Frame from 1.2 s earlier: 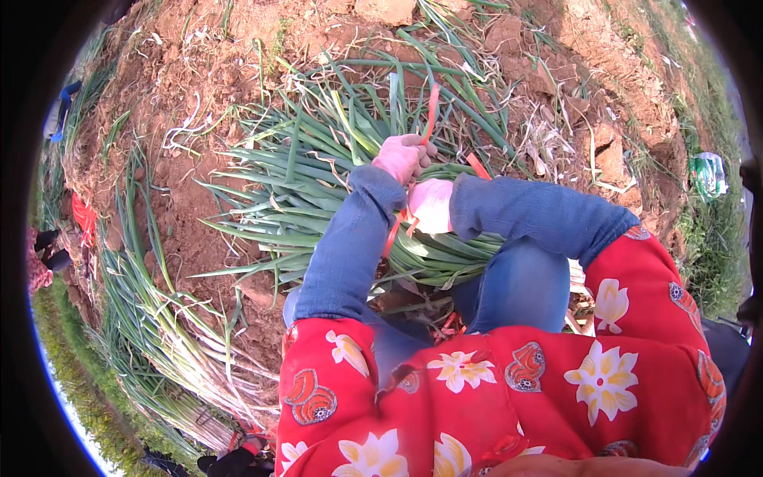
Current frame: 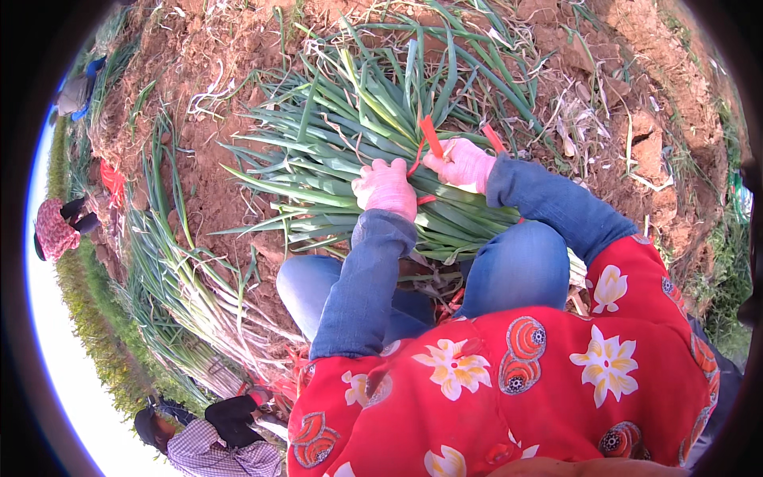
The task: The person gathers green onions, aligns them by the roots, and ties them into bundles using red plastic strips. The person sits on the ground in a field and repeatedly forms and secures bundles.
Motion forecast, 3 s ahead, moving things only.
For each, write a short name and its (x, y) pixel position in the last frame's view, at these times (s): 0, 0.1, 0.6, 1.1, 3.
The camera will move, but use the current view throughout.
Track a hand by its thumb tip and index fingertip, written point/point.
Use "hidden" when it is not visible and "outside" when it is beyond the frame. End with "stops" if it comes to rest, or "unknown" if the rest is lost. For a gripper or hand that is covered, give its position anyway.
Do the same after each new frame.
red plastic strip: (417, 165) (413, 159) (410, 168) (407, 152) (409, 163)
bundle of green onions: (399, 185) (399, 179) (410, 185) (408, 170) (398, 177)
left hand: (402, 184)/(395, 172) (406, 183)/(393, 165) (392, 173)/(393, 167) (407, 147)/(406, 145) (360, 171)/(362, 167)
right hand: (422, 162)/(424, 167) (420, 162)/(423, 168) (424, 160)/(425, 170) (407, 158)/(401, 153) (447, 170)/(457, 163)

